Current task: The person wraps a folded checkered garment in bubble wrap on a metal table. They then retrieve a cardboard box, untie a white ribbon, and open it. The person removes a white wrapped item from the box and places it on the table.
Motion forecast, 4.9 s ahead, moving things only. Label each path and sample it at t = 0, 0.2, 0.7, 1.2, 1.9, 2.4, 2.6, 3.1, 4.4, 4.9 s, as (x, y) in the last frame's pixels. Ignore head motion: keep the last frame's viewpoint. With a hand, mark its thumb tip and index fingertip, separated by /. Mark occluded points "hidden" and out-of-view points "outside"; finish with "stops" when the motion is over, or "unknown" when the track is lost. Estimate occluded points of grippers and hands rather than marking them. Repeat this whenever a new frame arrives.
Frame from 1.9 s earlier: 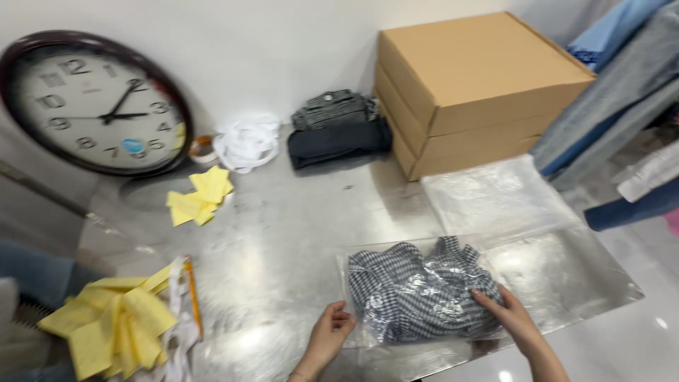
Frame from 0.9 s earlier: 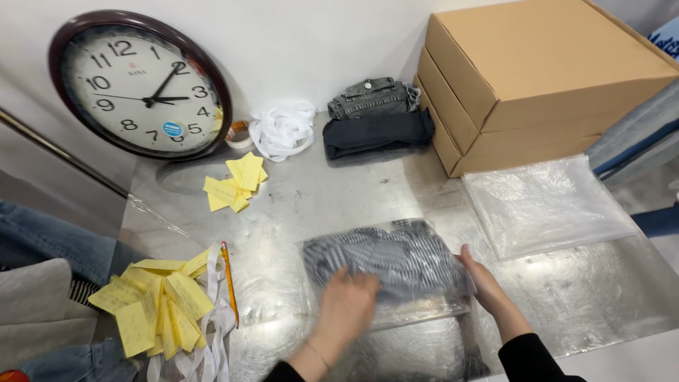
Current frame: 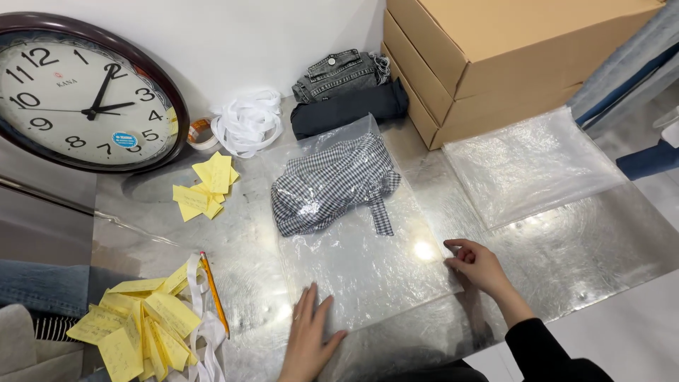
black-and-white checkered garment: (334, 185) (334, 185) (334, 185) (334, 185) (351, 206) (336, 186) (334, 180) (335, 175) (569, 289) (370, 134)
clear plastic bag: (355, 228) (352, 229) (358, 231) (356, 231) (399, 242) (380, 234) (375, 231) (361, 218) (350, 266) (339, 247)
left hand: (347, 332)/(331, 295) (323, 354)/(315, 328) (314, 349)/(319, 340) (319, 351)/(321, 340) (435, 309)/(428, 314) unknown
right hand: (448, 262)/(445, 245) (431, 265)/(429, 252) (328, 340)/(328, 336) (451, 283)/(450, 275) (373, 231)/(375, 226) (348, 176)/(342, 177) (339, 170)/(336, 177) (322, 150)/(344, 166) (589, 288)/(576, 269) (383, 123)/(394, 116)

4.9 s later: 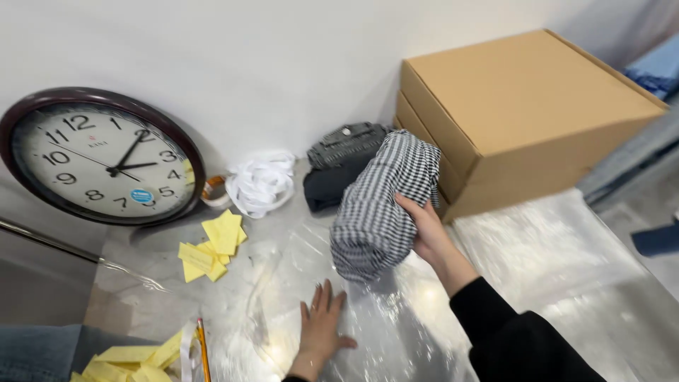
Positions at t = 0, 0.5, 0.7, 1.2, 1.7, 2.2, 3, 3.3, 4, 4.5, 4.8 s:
black-and-white checkered garment: (384, 204) (360, 143) (359, 143) (353, 131) stops
clear plastic bag: (345, 313) (336, 283) (337, 287) (350, 315) (356, 329) (363, 325) (374, 329) (375, 331) (384, 304) (374, 350) (374, 348)
left hand: (354, 348)/(342, 292) (367, 324)/(354, 302) (361, 321)/(355, 309) (357, 333)/(338, 292) (251, 333)/(246, 325) outside outside outside outside outside outside
right hand: (398, 196)/(408, 186) (353, 129)/(388, 149) (356, 136)/(389, 148) (432, 356)/(433, 332) outside (474, 346)/(485, 358) (486, 339)/(502, 349) (489, 335)/(501, 352) (495, 334)/(505, 351) (447, 338)/(459, 316) (321, 313)/(319, 288)

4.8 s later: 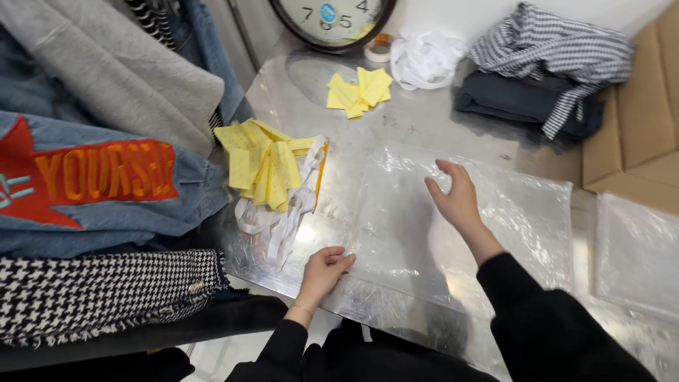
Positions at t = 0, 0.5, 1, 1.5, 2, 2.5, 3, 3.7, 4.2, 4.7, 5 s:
clear plastic bag: (458, 233) (429, 226) (432, 222) (429, 225) (424, 241) (443, 252) (441, 256) (449, 246) (450, 256) (444, 253) (441, 264)
left hand: (353, 258)/(341, 252) (355, 257)/(347, 256) (357, 259)/(349, 256) (350, 256)/(347, 252) (345, 281)/(329, 284) (372, 158)/(370, 162) (352, 154)/(353, 156) (393, 181)/(380, 157) (385, 279)/(379, 246) (391, 285)/(386, 252) (396, 289)/(393, 255)
right hand: (429, 182)/(437, 163) (374, 142)/(382, 143) (387, 138)/(389, 137) (394, 152)/(388, 150) (439, 156)/(436, 150) (536, 223)/(539, 208) (534, 222)/(548, 208) (535, 218)/(549, 203) (535, 213)/(544, 197) (428, 247)/(443, 226) (462, 300)/(469, 277)

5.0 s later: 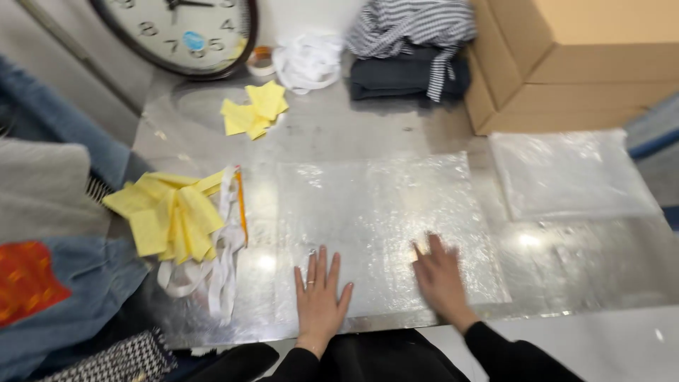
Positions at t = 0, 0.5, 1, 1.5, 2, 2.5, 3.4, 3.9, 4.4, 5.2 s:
clear plastic bag: (384, 242) (380, 243) (369, 231) (354, 227) (365, 232) (378, 229) (388, 221) (382, 229) (393, 229) (398, 227)
left hand: (352, 283)/(337, 252) (347, 283)/(333, 253) (452, 243)/(449, 218) (445, 171)/(442, 161) (457, 159)/(457, 157) (469, 155)/(461, 160) (456, 130)/(459, 136) (414, 161)/(405, 144) (296, 274)/(269, 256) (344, 241)/(340, 243)
right hand: (414, 267)/(412, 244) (513, 260)/(505, 258) (478, 249)/(484, 248) (457, 183)/(460, 174) (458, 163)/(459, 158) (473, 159)/(475, 147) (478, 234)/(470, 230) (491, 278)/(489, 279) (445, 265)/(445, 255) (400, 252)/(392, 255)

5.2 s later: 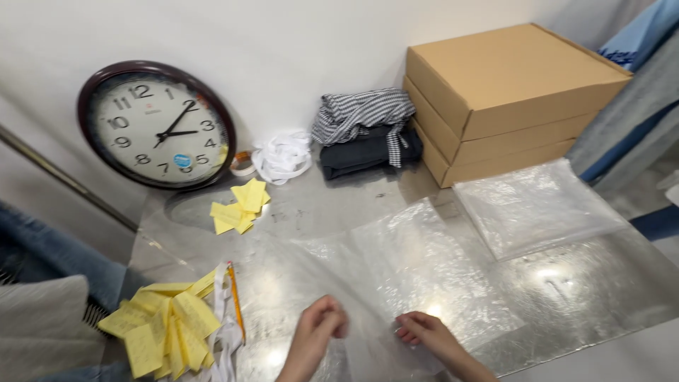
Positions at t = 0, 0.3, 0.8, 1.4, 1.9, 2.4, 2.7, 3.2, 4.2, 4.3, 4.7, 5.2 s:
clear plastic bag: (393, 292) (415, 275) (414, 279) (424, 288) (420, 283) (429, 278) (436, 279) (426, 292) (464, 309) (490, 290) (534, 223) (521, 215)
left hand: (341, 319)/(337, 323) (448, 309)/(448, 308) (463, 298)/(462, 301) (393, 305)/(382, 280) (396, 303)/(384, 277) (399, 297)/(387, 270) (383, 256)/(374, 235) (361, 241)/(353, 244) (381, 321)/(382, 322) (404, 309)/(406, 309) (470, 247)/(468, 251) (461, 240)/(456, 246)
right hand: (403, 318)/(397, 323) (441, 297)/(417, 312) (488, 308)/(479, 310) (485, 315)/(484, 317) (452, 314)/(458, 288) (396, 350)/(401, 308) (410, 360)/(411, 324) (427, 378)/(425, 344) (541, 311)/(546, 313) (569, 286)/(572, 288) (589, 199)/(592, 200) (564, 203)/(573, 189)

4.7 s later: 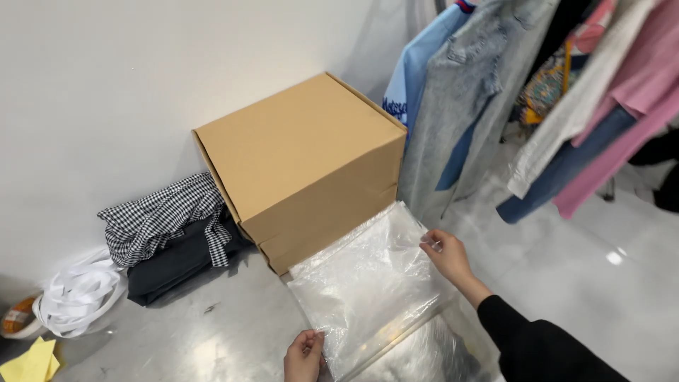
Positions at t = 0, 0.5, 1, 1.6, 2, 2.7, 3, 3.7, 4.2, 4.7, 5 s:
clear plastic bag: (371, 292) (366, 277) (372, 277) stops
left hand: (321, 335)/(323, 337) (314, 325)/(315, 329) (305, 350)/(305, 344) outside outside outside unknown
right hand: (421, 244)/(424, 243) (410, 243)/(416, 224) (410, 288)/(408, 285) outside outside outside outside unknown

